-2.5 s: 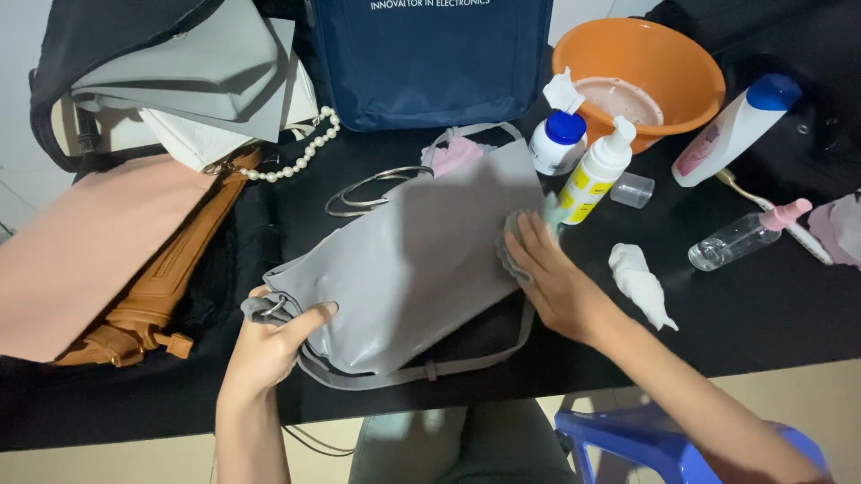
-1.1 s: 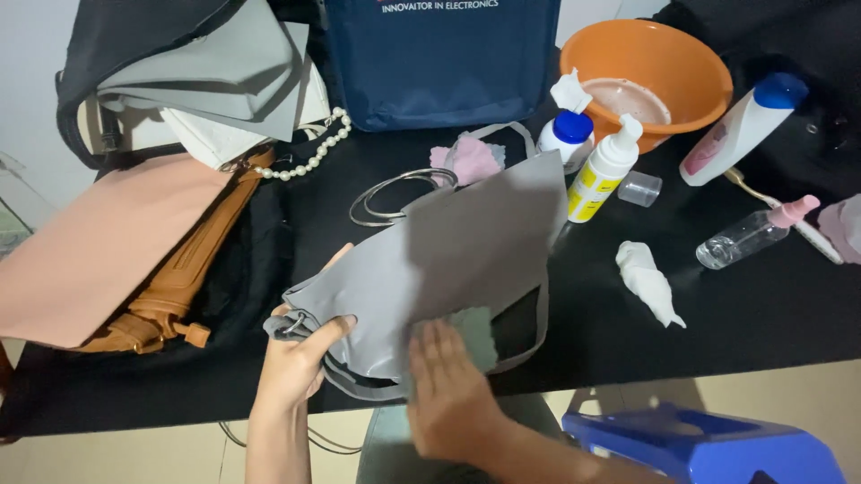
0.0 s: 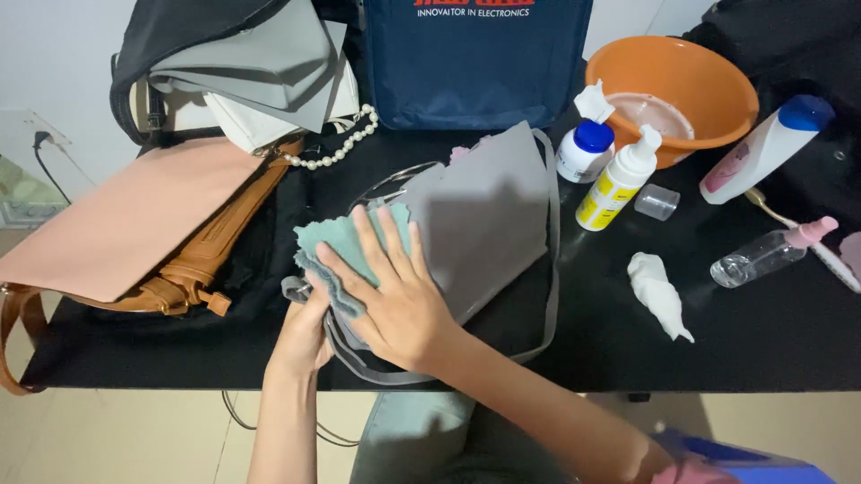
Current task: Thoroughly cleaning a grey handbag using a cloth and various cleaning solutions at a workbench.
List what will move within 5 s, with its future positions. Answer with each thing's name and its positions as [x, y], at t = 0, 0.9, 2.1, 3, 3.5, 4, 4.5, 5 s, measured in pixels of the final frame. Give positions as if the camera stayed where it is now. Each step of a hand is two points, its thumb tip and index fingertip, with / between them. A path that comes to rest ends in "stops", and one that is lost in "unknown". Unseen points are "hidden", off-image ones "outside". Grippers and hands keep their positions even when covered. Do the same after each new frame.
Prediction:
grey handbag: [444, 249] [444, 255] [433, 254] [428, 262] [423, 254] [433, 254] [430, 248] [426, 250]
green cloth: [350, 249] [420, 343] [405, 183] [497, 205] [453, 192] [503, 221] [454, 209] [538, 164]
left hand: [320, 265]/[355, 244] [359, 304]/[356, 270] [356, 302]/[351, 273] [362, 312]/[360, 289] [361, 309]/[355, 278] [362, 300]/[361, 277] [363, 301]/[361, 275] [365, 301]/[352, 280]
right hand: [346, 303]/[319, 250] [448, 372]/[400, 348] [441, 224]/[433, 199] [496, 247]/[471, 210] [432, 250]/[430, 215] [505, 265]/[483, 227] [440, 267]/[433, 217] [511, 206]/[523, 159]

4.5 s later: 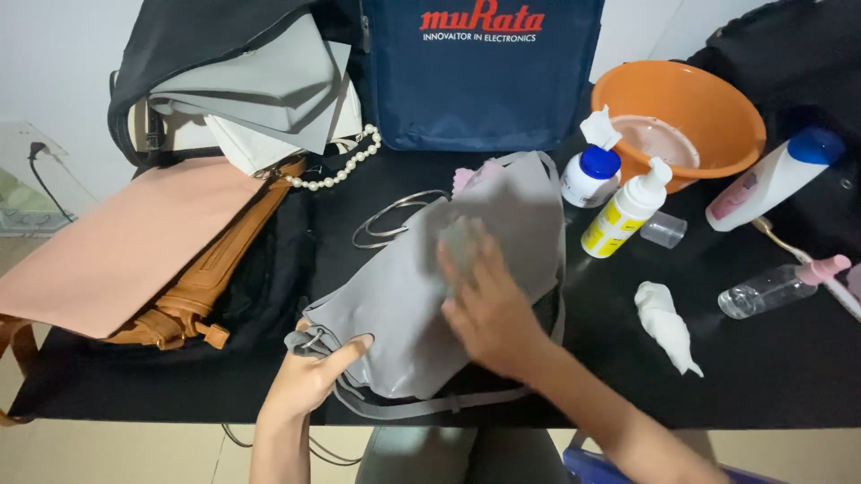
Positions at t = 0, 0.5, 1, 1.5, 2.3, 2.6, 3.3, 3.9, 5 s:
green cloth: [460, 245] [546, 198] [375, 255] [525, 186] [365, 332] [411, 371] [653, 286] [672, 313] [672, 313]
white and yellow foam pump bottle: [624, 211] [624, 211] [624, 211] [624, 211] [624, 211] [624, 211] [624, 211] [624, 209] [385, 315]
left hand: [365, 337]/[362, 307] [367, 338]/[353, 313] [372, 346]/[378, 324] [364, 342]/[358, 324] [301, 314]/[362, 311] [368, 317]/[358, 261] [361, 331]/[354, 292] [362, 339]/[356, 304] [356, 337]/[347, 311]
right hand: [445, 304]/[439, 253] [517, 240]/[530, 192] [367, 333]/[353, 268] [502, 223]/[507, 179] [375, 382]/[348, 357] [435, 402]/[406, 383] [684, 274]/[676, 249] [597, 216]/[666, 159] [363, 322]/[324, 260]

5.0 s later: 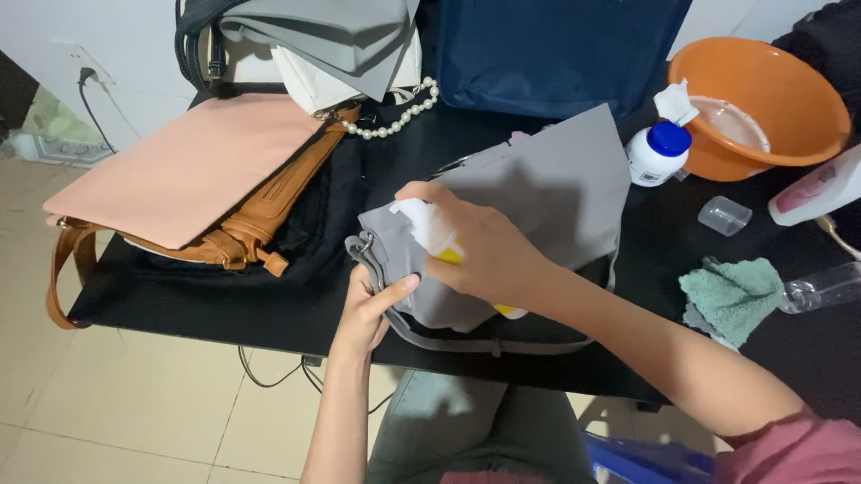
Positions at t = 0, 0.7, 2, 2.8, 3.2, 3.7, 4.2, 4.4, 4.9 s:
grey handbag: [504, 215] [505, 216] [505, 220] [495, 230] [496, 228] [498, 223] [496, 226] stops
white and yellow foam pump bottle: [455, 255] [478, 240] [487, 244] [552, 229] [745, 154] [711, 187] stops
white wipe: [742, 304] [742, 304] [742, 304] [742, 304] [742, 304] [742, 304] [742, 304] [742, 313] [807, 302]
left hand: [416, 278]/[408, 252] [418, 276]/[410, 248] [420, 278]/[414, 251] [422, 284]/[415, 242] [412, 287]/[399, 237] [420, 285]/[394, 232] stops
right hand: [434, 259]/[405, 191] [449, 241]/[426, 170] [466, 242]/[437, 180] [516, 221]/[510, 153] [742, 138]/[825, 81] [756, 210]/outside [804, 248]/[801, 233] [756, 304]/[757, 299] [846, 273]/[834, 293]

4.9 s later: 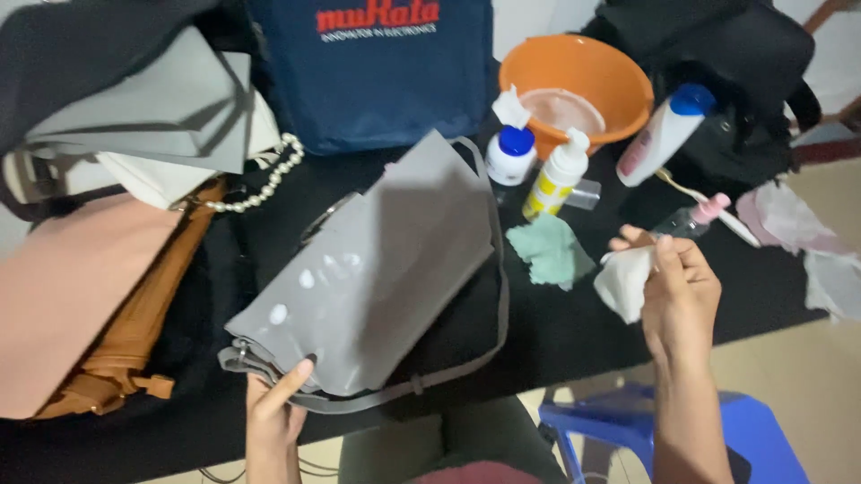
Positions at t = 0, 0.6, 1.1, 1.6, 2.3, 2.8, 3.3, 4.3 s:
grey handbag: [374, 272] [366, 267] [375, 261] [381, 261] [378, 264] [383, 264] [381, 260] [357, 263]
white wipe: [624, 280] [325, 305] [311, 313] [276, 304] [236, 360] [247, 384] [254, 335] [338, 304]
left hand: [304, 361]/[276, 312] [311, 361]/[289, 314] [317, 364]/[291, 323] [320, 364]/[293, 322] [311, 365]/[299, 329] [314, 378]/[295, 336] [315, 384]/[293, 344] [323, 359]/[291, 322]
right hand: [652, 240]/[651, 257] [360, 262]/[352, 263] [334, 295]/[333, 288] [309, 287]/[299, 280] [265, 346]/[251, 348] [280, 362]/[269, 365] [293, 327]/[277, 327] [367, 290]/[354, 295]

